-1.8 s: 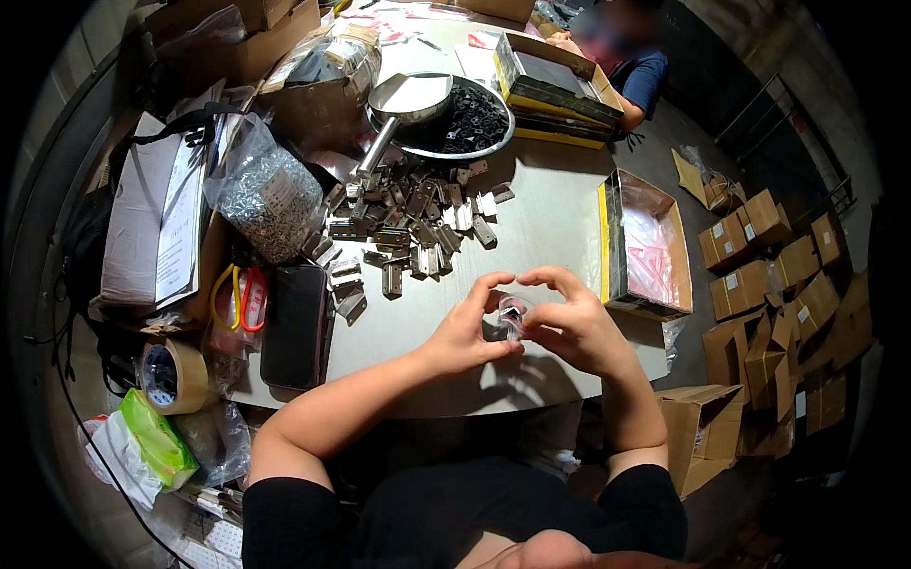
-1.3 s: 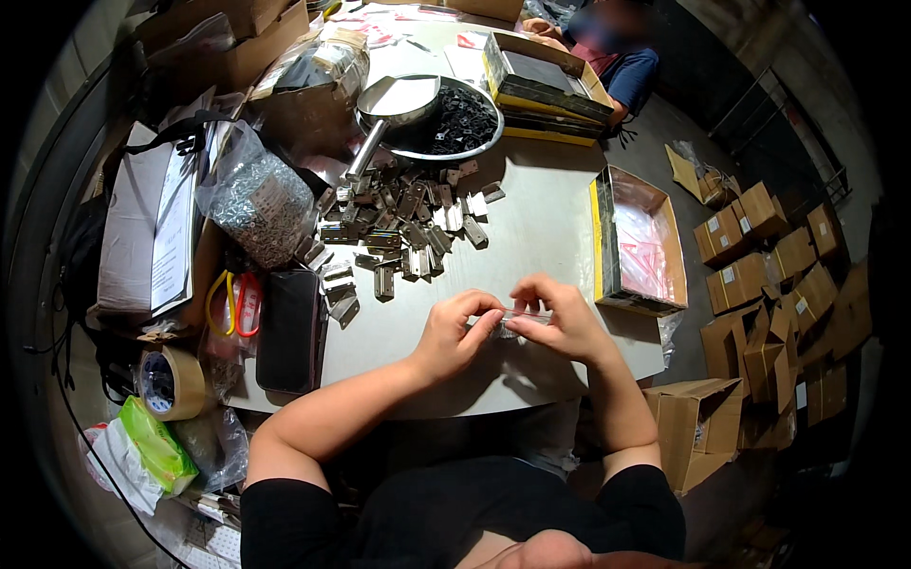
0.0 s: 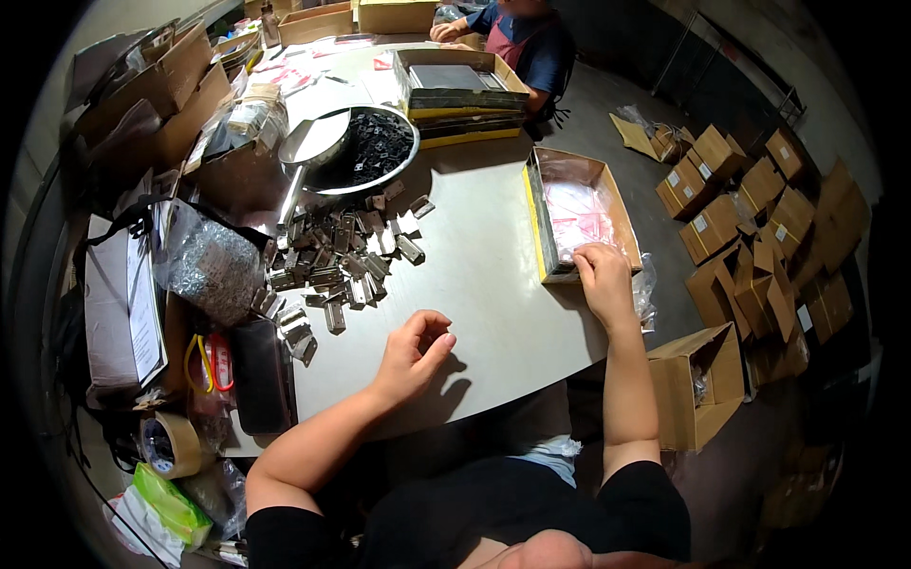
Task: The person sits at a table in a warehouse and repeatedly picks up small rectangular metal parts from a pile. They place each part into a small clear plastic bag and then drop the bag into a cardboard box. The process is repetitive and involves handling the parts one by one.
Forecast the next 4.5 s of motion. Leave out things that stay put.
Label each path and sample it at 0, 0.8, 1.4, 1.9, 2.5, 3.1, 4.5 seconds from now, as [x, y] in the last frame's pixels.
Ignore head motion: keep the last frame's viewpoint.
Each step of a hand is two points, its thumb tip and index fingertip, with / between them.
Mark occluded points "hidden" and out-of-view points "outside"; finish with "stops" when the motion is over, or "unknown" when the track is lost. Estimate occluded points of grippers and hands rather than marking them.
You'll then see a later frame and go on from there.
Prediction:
small clear zip bag: hidden [464, 346] [469, 376] [457, 353] [474, 380] [471, 379] [458, 380]
rectangular metal part: hidden hidden hidden hidden [454, 328] [454, 328] [490, 319]
left hand: [452, 338]/[447, 328] [454, 331]/[470, 331] [473, 359]/[479, 354] [475, 358]/[474, 330] [492, 404]/[492, 366] [492, 398]/[491, 361] [486, 389]/[493, 359]
right hand: [574, 263]/[578, 256] [489, 345]/[483, 339] [382, 234]/[385, 211] [484, 350]/[472, 327] [464, 296]/[469, 283] [476, 302]/[479, 287] [483, 324]/[471, 313]

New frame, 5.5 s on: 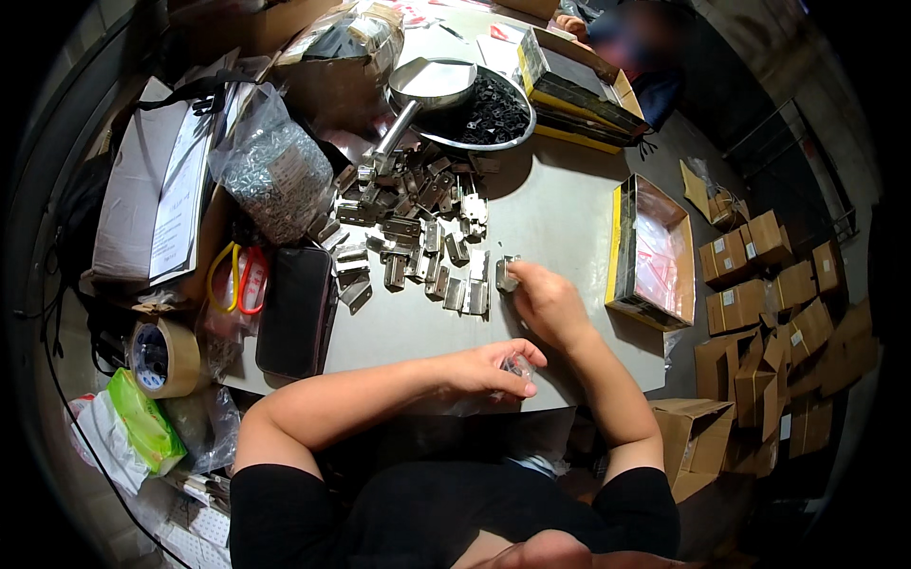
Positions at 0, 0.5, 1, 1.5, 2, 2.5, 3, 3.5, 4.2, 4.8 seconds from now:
small clear zip bag: [510, 374] [510, 371] [512, 372] [514, 374] [511, 371] [512, 369] [514, 363] [515, 368] [515, 367] [508, 345]
rectangular metal part: [507, 276] [543, 310] [529, 316] [531, 325] [529, 329] [531, 354] hidden hidden hidden hidden
rectangular metal part: [509, 277] [509, 277] [509, 277] [524, 279] [532, 288] [532, 288] [532, 288] [523, 296] [492, 276] [527, 311]
left hand: [532, 395]/[541, 369] [535, 389]/[542, 364] [535, 394]/[542, 369] [534, 398]/[543, 372] [535, 391]/[538, 365] [538, 388]/[537, 360] [541, 386]/[539, 356] [542, 386]/[541, 362] [540, 388]/[542, 363] [536, 360]/[537, 331]
right hand: [521, 286]/[515, 267] [542, 300]/[546, 295] [537, 327]/[538, 318] [536, 278]/[533, 269] [541, 324]/[544, 316] [545, 352]/[535, 345] [532, 360]/[531, 357] [530, 293]/[526, 282] [507, 275]/[500, 267] [539, 312]/[533, 305]

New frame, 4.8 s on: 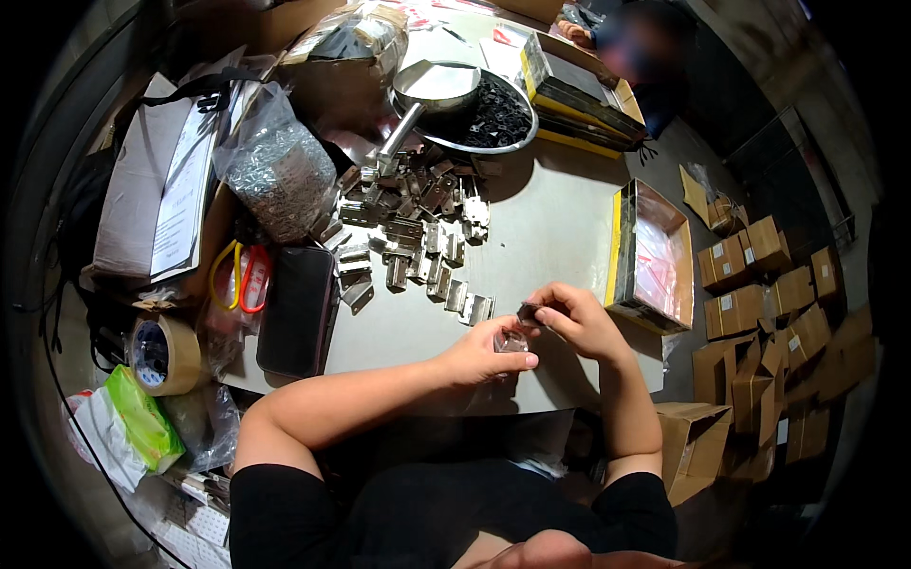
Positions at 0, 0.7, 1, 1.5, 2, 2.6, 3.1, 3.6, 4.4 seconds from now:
small clear zip bag: [508, 347] [514, 361] [511, 357] [511, 352] [529, 361] [535, 370] hidden hidden hidden
rectangular metal part: [528, 313] [531, 353] hidden hidden hidden hidden hidden hidden hidden
left hand: [536, 362]/[537, 333] [536, 385]/[535, 339] [534, 354]/[540, 332] [522, 368]/[529, 334] [517, 349]/[520, 349] [517, 351]/[515, 352] [513, 355]/[511, 344] [517, 358]/[518, 341] [527, 362]/[525, 354]
right hand: [539, 314]/[534, 307] [541, 357]/[531, 345] [529, 367]/[524, 352] [543, 370]/[549, 354] [543, 374]/[551, 356] [564, 379]/[571, 379] [708, 387]/[711, 391] [676, 279]/[680, 270] [554, 372]/[562, 354]

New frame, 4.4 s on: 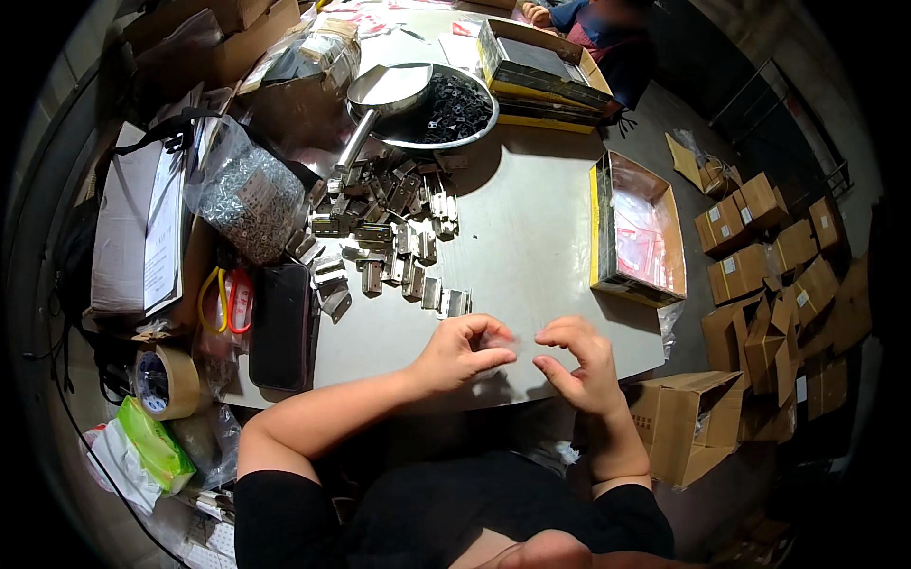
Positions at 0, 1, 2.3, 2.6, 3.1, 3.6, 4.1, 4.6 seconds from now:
small clear zip bag: [503, 350] [509, 391] [501, 361] stops
rectangular metal part: [431, 293] [431, 293] [431, 293] [428, 297] [426, 291] [475, 292] [474, 292] [485, 276]
rectangular metal part: hidden hidden hidden hidden [425, 250] [482, 260] [506, 307] hidden
left hand: [511, 352]/[509, 344] [517, 425]/[533, 388] [525, 379]/[531, 357] [524, 386]/[532, 360] stops
right hand: [538, 360]/[543, 340] [466, 312]/[456, 301] [477, 296]/[469, 291] [452, 299]/[437, 284] [442, 277]/[439, 265] [489, 285]/[486, 274] [487, 292]/[489, 280] [500, 282]/[499, 276]

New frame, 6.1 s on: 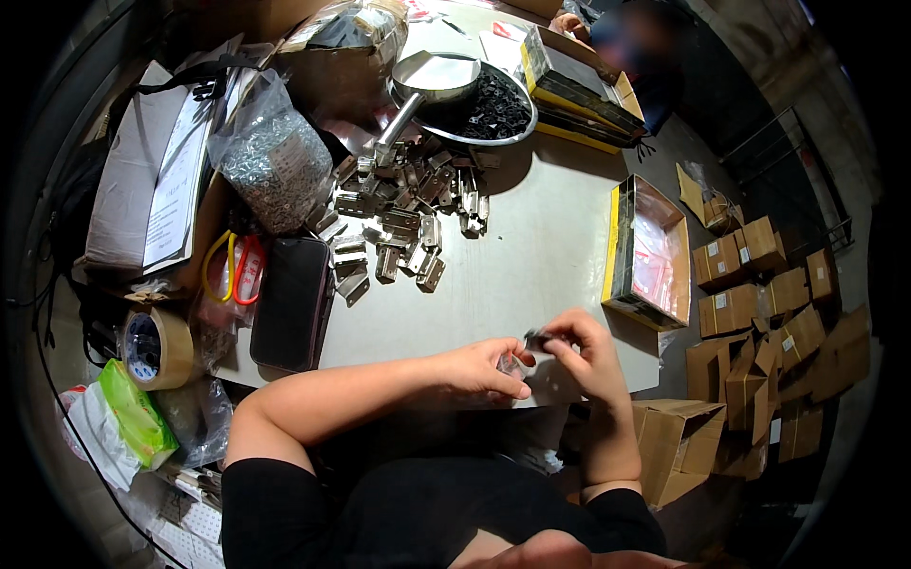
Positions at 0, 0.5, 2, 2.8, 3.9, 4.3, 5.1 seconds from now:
rectangular metal part: hidden hidden [505, 295] [500, 300] [488, 312] [490, 301] [515, 340]
left hand: [529, 394]/[533, 368] [534, 382]/[536, 356] [531, 383]/[533, 360] [530, 367]/[522, 336] [526, 358]/[522, 340] [526, 362]/[523, 348] [532, 381]/[533, 342]
right hand: [545, 351]/[542, 337] [497, 250]/[498, 230] [508, 305]/[514, 294] [503, 298]/[510, 289] [504, 313]/[507, 306] [496, 314]/[492, 292] [523, 355]/[517, 346]

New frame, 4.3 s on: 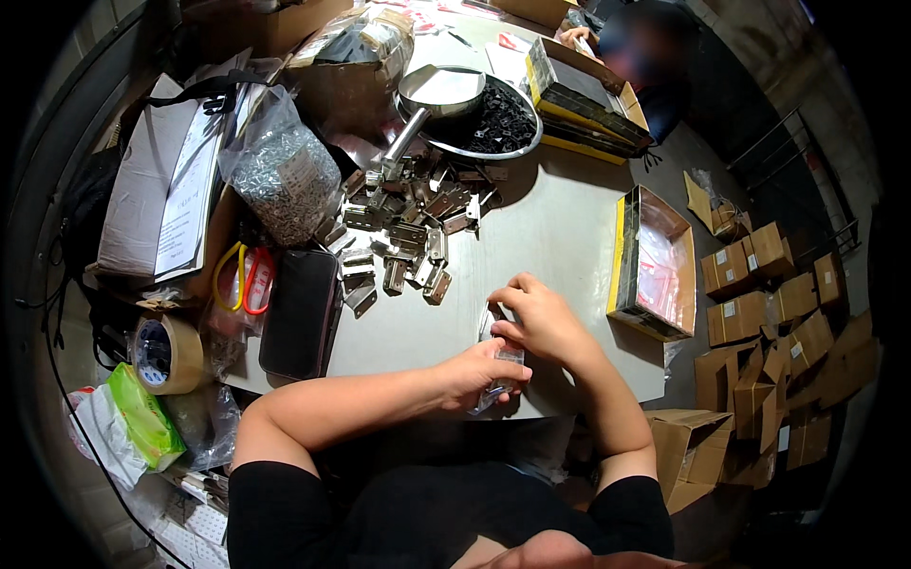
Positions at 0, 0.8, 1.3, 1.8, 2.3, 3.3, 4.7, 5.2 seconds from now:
small clear zip bag: [501, 370] [512, 368] [521, 388] [515, 375] [513, 372] [512, 360] [515, 348] [705, 407]
rectangular metal part: [495, 313] [519, 352] hidden hidden hidden hidden hidden hidden
rectangular metal part: hidden [540, 307] [538, 320] [538, 314] [539, 329] hidden hidden hidden
left hand: [530, 372]/[528, 359] [535, 392]/[538, 353] [537, 413]/[549, 382] [538, 395]/[544, 362] [535, 394]/[538, 361] [538, 375]/[536, 349] [504, 334]/[506, 336] [499, 341]/[499, 328]
right hand: [501, 326]/[497, 304] [527, 366]/[521, 357] [560, 330]/[540, 308] [568, 306]/[562, 293] [542, 318]/[538, 305] [530, 363]/[528, 352] [538, 352]/[544, 348] [709, 420]/[708, 429]

